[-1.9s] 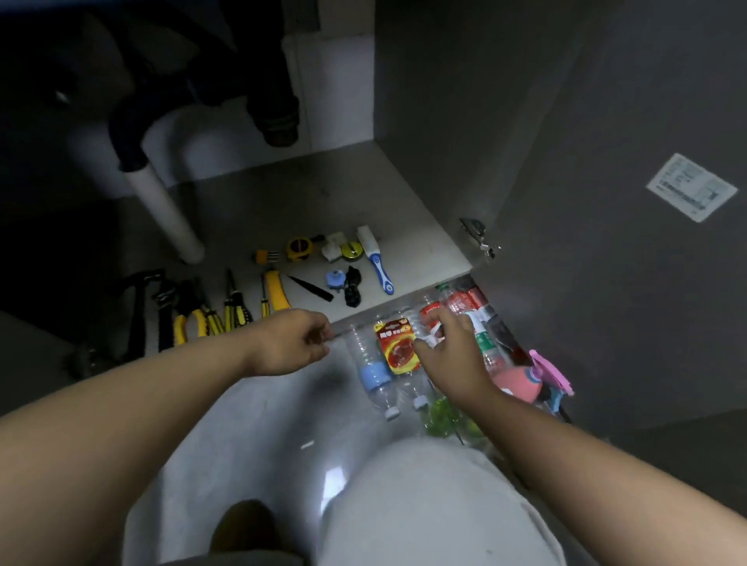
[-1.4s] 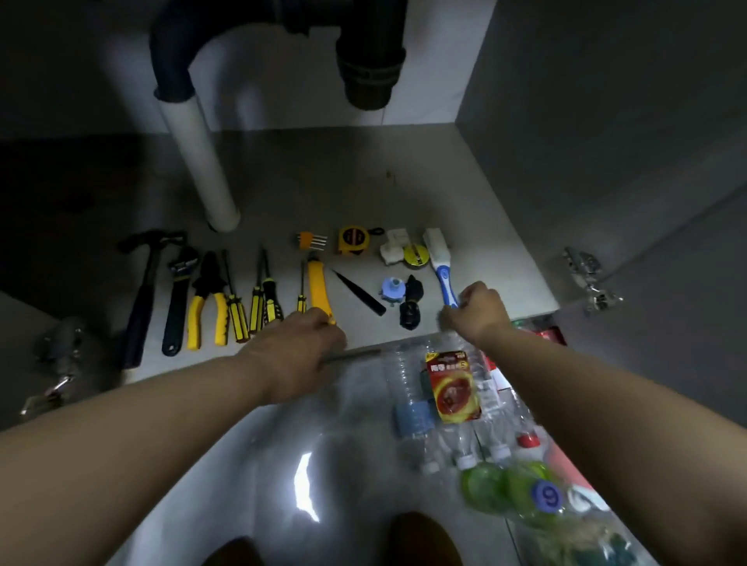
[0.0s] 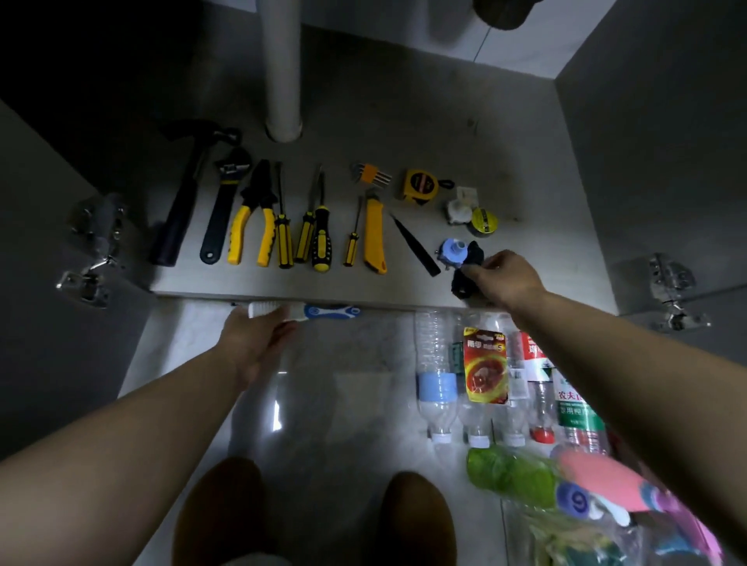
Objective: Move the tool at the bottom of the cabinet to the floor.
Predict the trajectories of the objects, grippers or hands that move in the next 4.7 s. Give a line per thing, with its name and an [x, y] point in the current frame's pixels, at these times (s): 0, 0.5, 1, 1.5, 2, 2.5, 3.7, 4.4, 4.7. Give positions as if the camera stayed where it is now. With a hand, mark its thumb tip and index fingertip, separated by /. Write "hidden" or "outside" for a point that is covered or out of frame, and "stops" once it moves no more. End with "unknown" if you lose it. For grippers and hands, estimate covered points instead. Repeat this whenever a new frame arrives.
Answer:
bundled black cord: [468, 270] [404, 333] [316, 343] [259, 348] [213, 327] [202, 324] [209, 319] stops
yellow-labelled tape roll: [483, 222] [483, 222] [483, 221] [480, 252] [479, 262] [390, 359] hidden [385, 333] [385, 333]
blue plastic fitting: [453, 251] [453, 251] [453, 251] [453, 251] [453, 251] [453, 251] [447, 255] [361, 312] [343, 331]
left hand: [287, 309]/[286, 308] [350, 340]/[356, 341] [337, 335]/[337, 340] [250, 363]/[261, 343] [216, 330]/[211, 330] [209, 346]/[201, 317] [394, 325]/[404, 312] [380, 325]/[371, 299] [360, 342]/[359, 321]
right hand: [461, 266]/[478, 273] [408, 348]/[419, 345] [491, 244]/[503, 211] [478, 268]/[498, 250] [465, 274]/[476, 249] [393, 376]/[380, 342] [458, 253]/[453, 246] [455, 225]/[461, 189] [463, 227]/[465, 212]

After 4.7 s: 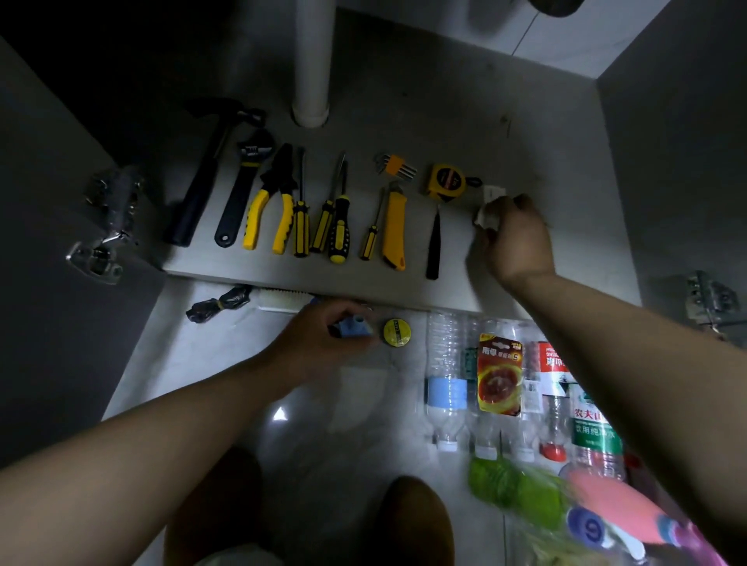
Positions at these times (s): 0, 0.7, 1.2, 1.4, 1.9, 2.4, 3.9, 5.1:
blue plastic fitting: [354, 327] [270, 338] [250, 340] [255, 336] [266, 329] stops
white plastic fitting: [487, 217] [480, 250] [359, 368] [343, 358] [348, 349] stops
yellow utility knife: [394, 228] [394, 228] [394, 228] [394, 228] [394, 228] [394, 228] [279, 397] [233, 367]
yellow tape measure: [447, 181] [447, 181] [447, 181] [447, 181] [447, 181] [447, 181] [403, 412] [399, 380]
black voltage tester pen: [434, 245] [434, 245] [434, 245] [434, 245] [434, 245] [434, 245] [434, 245] [428, 267]
left hand: [371, 340]/[371, 318] [287, 347]/[290, 330] [266, 349]/[259, 340] [270, 342]/[263, 332] [267, 329]/[274, 333] [381, 287]/[393, 286] [262, 424]/[273, 382] [219, 371]/[228, 349]
right hand: [488, 228]/[491, 212] [476, 262]/[483, 254] [349, 379]/[356, 358] [342, 365]/[342, 353] [350, 366]/[345, 338] [452, 273]/[446, 267] [394, 433]/[401, 403] [441, 287]/[453, 262]

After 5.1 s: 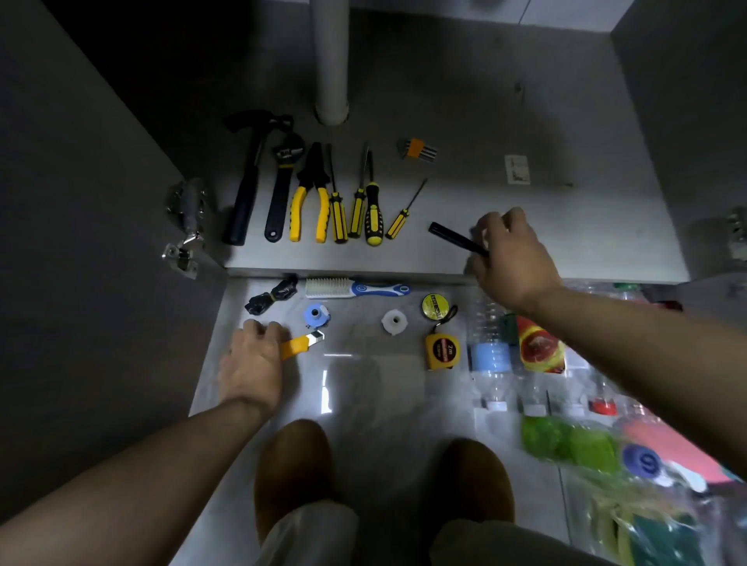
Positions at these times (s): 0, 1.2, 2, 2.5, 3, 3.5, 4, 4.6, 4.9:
black voltage tester pen: [459, 239] [410, 384] [424, 390] stops
small yellow screwdriver: [404, 214] [369, 331] [342, 345] stops
large black and yellow screwdriver: [373, 205] [373, 205] [373, 205] [373, 205] [383, 196] [380, 257] [365, 318] [311, 355] [311, 360]
hex key set in orange holder: [418, 149] [418, 149] [418, 149] [418, 149] [414, 145] [425, 157] [408, 257] [388, 375] [389, 357]
left hand: [281, 353]/[285, 334] [373, 334]/[371, 331] [327, 374]/[329, 352] [361, 240]/[361, 224] [392, 243]/[391, 213] [386, 287]/[381, 268] [351, 348]/[357, 327] [296, 381]/[307, 355] [294, 388]/[305, 360]
right hand: [474, 255]/[483, 231] [420, 396]/[424, 383] [434, 366]/[438, 372] [448, 261]/[444, 258] [420, 191]/[411, 145] [432, 210]/[441, 176] [423, 214]/[433, 194] [398, 376]/[395, 375] [400, 362]/[396, 357]

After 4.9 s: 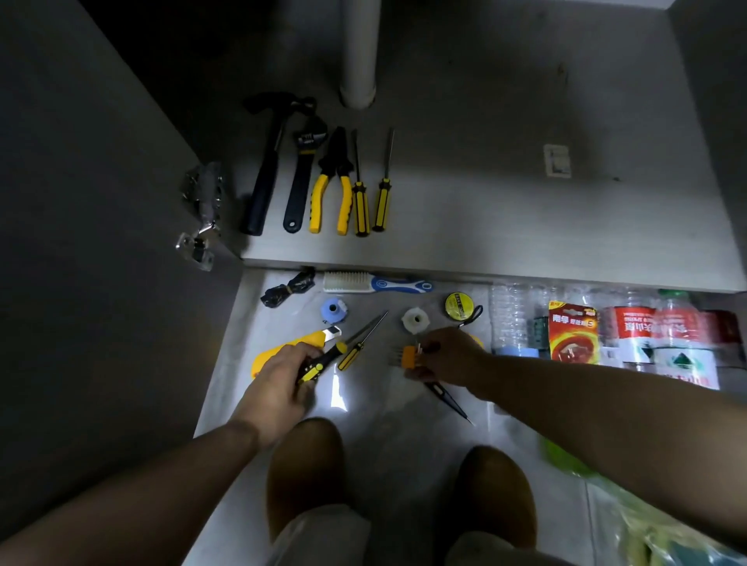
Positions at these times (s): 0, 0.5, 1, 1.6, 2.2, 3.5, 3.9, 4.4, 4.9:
large black and yellow screwdriver: [327, 357] [312, 364] [328, 353] [312, 375] stops
yellow striped screwdriver: [360, 196] [360, 196] [360, 196] [359, 181] [405, 225] [450, 377] [482, 413] [529, 468] [512, 414]
yellow striped screwdriver: [383, 193] [383, 193] [383, 193] [389, 185] [530, 303] [508, 433] stops
left hand: [309, 385]/[321, 357] [292, 399]/[296, 364] [320, 363]/[310, 349] [372, 215]/[367, 205] [404, 258]/[400, 243] [453, 429]/[442, 399] [434, 431]/[454, 419] [388, 385]/[414, 393] [317, 267]/[334, 241]
right hand: [420, 363]/[416, 358] [421, 365]/[423, 357] [430, 354]/[424, 353] [397, 229]/[389, 204] [543, 345]/[552, 334] [456, 430]/[447, 426] [492, 465]/[496, 470] [555, 507]/[555, 499] [431, 357]/[423, 342]

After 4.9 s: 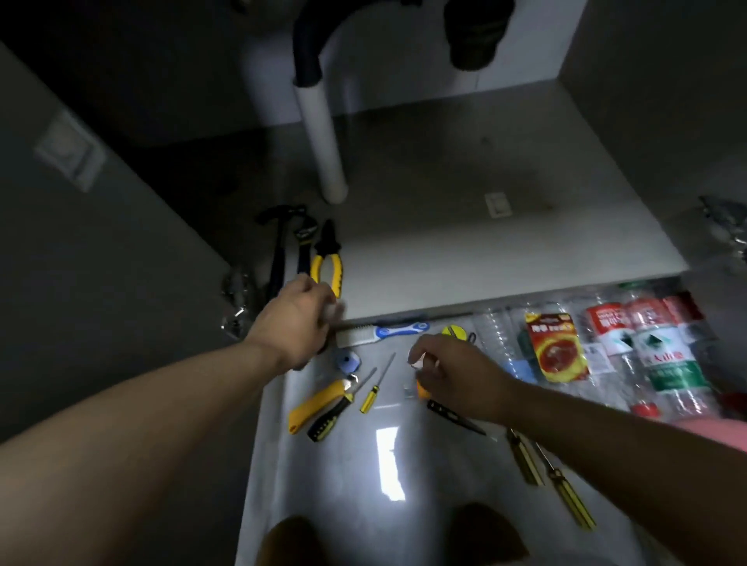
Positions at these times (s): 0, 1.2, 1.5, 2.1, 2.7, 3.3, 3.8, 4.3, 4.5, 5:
yellow-handled pliers: [328, 257] [354, 286] [417, 327] [460, 452] [457, 441] [467, 452] [474, 459] stops
black-handled claw hammer: [279, 247] [285, 257] [332, 336] [366, 445] [356, 453] [356, 453] [356, 453] [367, 445] [364, 437] [350, 446]
black adjustable wrench: [305, 246] [305, 246] [305, 246] [305, 246] [308, 261] [339, 302] [406, 463] [390, 488] [386, 485] [389, 475]
left hand: [321, 322]/[331, 301] [289, 293]/[279, 292] [319, 387]/[308, 380] [340, 483]/[346, 462] [324, 292]/[307, 277] [329, 332]/[309, 317] [389, 493]/[399, 465] [334, 468]/[342, 441] [326, 465]/[335, 435] [356, 429]/[348, 430]
right hand: [420, 373]/[412, 363] [351, 313]/[376, 278] [411, 350]/[434, 331] [470, 487]/[469, 431] [463, 464]/[467, 419] [449, 430]/[454, 418] [437, 448]/[432, 448] [427, 480]/[419, 453] [424, 472]/[413, 447] [436, 443]/[425, 421]

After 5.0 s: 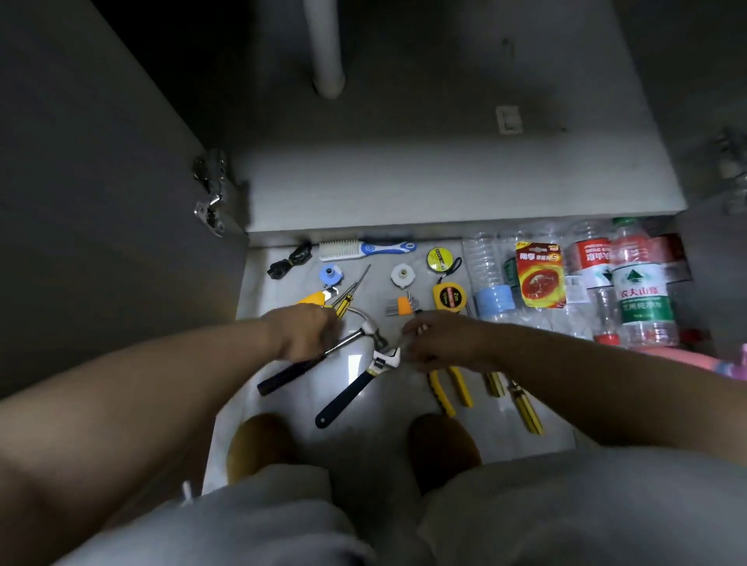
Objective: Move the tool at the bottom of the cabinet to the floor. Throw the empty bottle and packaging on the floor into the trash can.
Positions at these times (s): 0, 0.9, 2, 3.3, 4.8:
green-capped empty water bottle: [640, 286] [640, 286] [636, 269] [506, 203] hidden
left hand: [335, 336]/[326, 337] [626, 260]/[619, 241] [559, 273]/[558, 284] [546, 197]/[516, 201] unknown
right hand: [413, 353]/[404, 334] outside [618, 303]/[665, 300] [551, 304]/[549, 254] unknown

